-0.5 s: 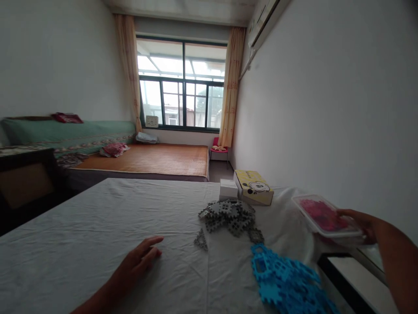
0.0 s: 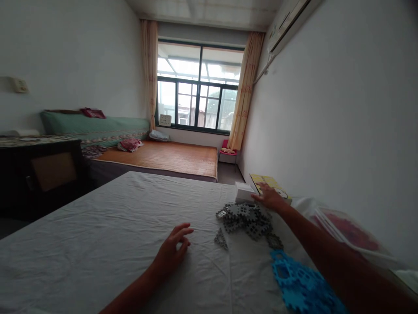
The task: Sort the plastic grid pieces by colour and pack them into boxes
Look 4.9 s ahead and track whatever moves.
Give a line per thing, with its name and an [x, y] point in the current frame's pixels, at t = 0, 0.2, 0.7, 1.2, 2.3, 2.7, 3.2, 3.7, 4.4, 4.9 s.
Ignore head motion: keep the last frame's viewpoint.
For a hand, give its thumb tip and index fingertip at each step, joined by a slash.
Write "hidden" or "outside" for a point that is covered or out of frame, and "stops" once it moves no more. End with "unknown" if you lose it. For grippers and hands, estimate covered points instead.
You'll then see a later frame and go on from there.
white box lid: [245, 188] [241, 188] [234, 182] [193, 206] [229, 181] [167, 216] [172, 215] [172, 215] [172, 214] [168, 210]
white box base: [244, 198] [244, 198] [244, 198] [244, 198] [244, 198] [244, 198] [227, 191] [226, 191] [204, 193] [208, 273]
left hand: [189, 241]/[196, 234] [185, 246]/[194, 238] [183, 248]/[194, 238] [164, 226]/[171, 214] [166, 229]/[176, 220] [163, 229]/[174, 218] [179, 247]/[190, 242] [175, 244]/[187, 241] [175, 241]/[187, 236] [176, 233]/[184, 222]
right hand: [255, 194]/[258, 184] [236, 194]/[245, 185] [235, 190]/[239, 181] [201, 225]/[204, 201] [223, 184]/[230, 177] [176, 232]/[179, 214] [220, 198]/[220, 197] [224, 198]/[221, 197] [203, 211]/[200, 207] outside

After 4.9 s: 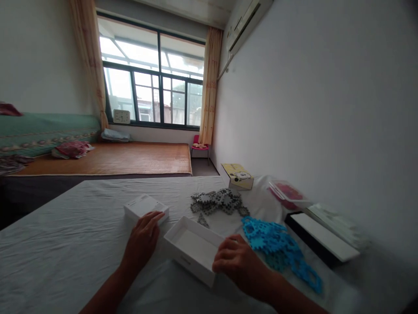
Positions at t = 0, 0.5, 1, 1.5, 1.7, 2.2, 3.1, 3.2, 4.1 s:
white box base: [194, 249] [203, 259] stops
bunch of blue grid pieces: hidden hidden [262, 235] [264, 237] [266, 236] [268, 232] [195, 244] [199, 254] [199, 254]
left hand: [159, 226]/[166, 216] [178, 241]/[185, 234] [178, 244]/[186, 238] [180, 270]/[185, 228] [178, 285]/[186, 230] [178, 284]/[184, 228] [178, 284]/[184, 229] [178, 285]/[184, 228] [178, 280]/[184, 227]
right hand: [217, 268]/[213, 274] [265, 252]/[254, 237] [268, 249]/[259, 223] [273, 241]/[265, 224] [274, 239]/[266, 224] [275, 234]/[268, 221] [196, 264]/[188, 233] [195, 268]/[189, 227] [258, 244]/[252, 220]

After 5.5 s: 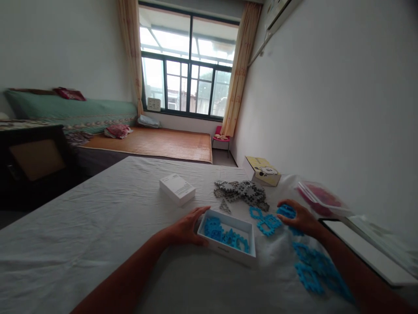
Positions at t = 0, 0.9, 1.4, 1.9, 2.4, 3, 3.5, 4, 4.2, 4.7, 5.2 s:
bunch of blue grid pieces: [287, 213] [235, 234] hidden hidden hidden hidden hidden hidden hidden hidden hidden
bunch of blue grid pieces: [313, 268] [313, 268] [304, 259] [292, 230] [252, 218] [230, 231] hidden hidden hidden hidden hidden
bunch of blue grid pieces: [265, 222] [265, 222] [265, 222] [265, 222] [265, 222] [265, 222] [262, 224] [254, 215] [256, 217] [234, 220] [234, 230]
left hand: [204, 249]/[210, 207] [214, 241]/[221, 226] [213, 244]/[220, 219] [213, 248]/[221, 220] [212, 250]/[215, 209] [214, 234]/[221, 225] [214, 230]/[218, 227] [213, 232]/[217, 228] [214, 234]/[221, 219] [213, 232]/[219, 225] [218, 237]/[226, 228]
right hand: [279, 216]/[278, 208] [253, 227]/[240, 220] [302, 277]/[300, 239] [292, 237]/[282, 221] [252, 227]/[240, 214] [253, 213]/[245, 210] [265, 245]/[257, 214] [257, 226]/[251, 210] [258, 226]/[254, 213] [236, 217]/[237, 221] [247, 246]/[242, 226]

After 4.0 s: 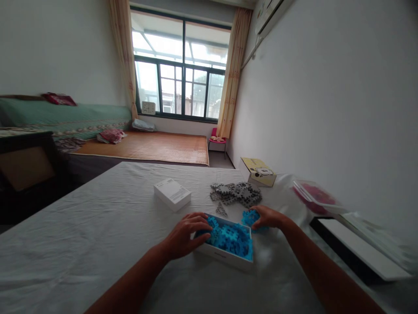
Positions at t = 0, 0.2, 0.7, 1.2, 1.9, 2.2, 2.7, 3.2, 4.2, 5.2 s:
bunch of blue grid pieces: [251, 218] [253, 219] [230, 224] [230, 236] hidden hidden hidden hidden hidden hidden
blue square grid piece: hidden hidden hidden [238, 279] [235, 276] [234, 234] [233, 235] hidden hidden hidden
blue open-frame grid pieces: hidden hidden [325, 270] [325, 270] [325, 270] [325, 270] [325, 270] [325, 270] [325, 270] [265, 224]
left hand: [209, 238]/[214, 233] [210, 240]/[217, 225] [209, 238]/[215, 230] [214, 244]/[223, 233] [213, 240]/[220, 225] [217, 255]/[223, 240] [216, 247]/[223, 231] [225, 258]/[237, 249] [219, 250]/[230, 232] [212, 221]/[220, 213]
right hand: [254, 229]/[248, 212] [256, 229]/[251, 215] [232, 221]/[234, 226] [244, 251]/[239, 230] [255, 281]/[242, 276] [250, 246]/[241, 240] [253, 239]/[248, 235] [248, 242]/[239, 232] [251, 236]/[244, 221] [266, 222]/[263, 215]

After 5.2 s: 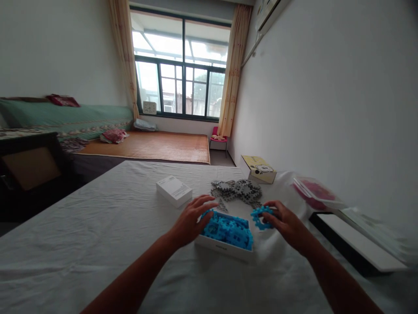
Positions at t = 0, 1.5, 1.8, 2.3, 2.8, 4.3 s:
blue open-frame grid pieces: [263, 217] [231, 229] [239, 229] [251, 221] [236, 223] hidden
left hand: [212, 215]/[220, 207] [219, 242]/[227, 220] [219, 242]/[228, 220] [218, 243]/[227, 221] [219, 246]/[227, 222] [188, 208]/[193, 201]
right hand: [264, 215]/[261, 210] [241, 228]/[233, 212] [255, 238]/[251, 238] [254, 215]/[250, 215] [243, 223]/[239, 217] [236, 240]/[230, 233]

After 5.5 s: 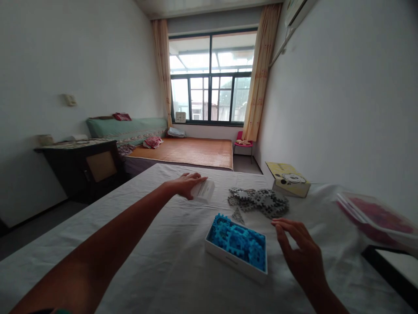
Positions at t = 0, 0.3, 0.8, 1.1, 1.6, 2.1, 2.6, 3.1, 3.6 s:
white box lid: [201, 189] [215, 195] [197, 196] [218, 213] [244, 241] [242, 238] [239, 237] [244, 233] [334, 206]
white box base: [236, 249] [236, 249] [236, 249] [236, 249] [236, 249] [236, 249] [237, 259] [242, 255] [323, 221]
left hand: [193, 200]/[208, 179] [210, 207]/[229, 180] [194, 209]/[210, 180] [208, 228]/[230, 193] [239, 259]/[264, 227] [243, 261]/[258, 226] [211, 255]/[225, 208] [218, 245]/[226, 205] [220, 243]/[231, 214]
right hand: [278, 230]/[274, 225] [266, 235]/[257, 225] [225, 224]/[215, 222] [262, 201]/[253, 198] [274, 217]/[268, 215] [273, 219]/[261, 217] [262, 260]/[253, 220] [268, 271]/[258, 223] [343, 233]/[358, 209]

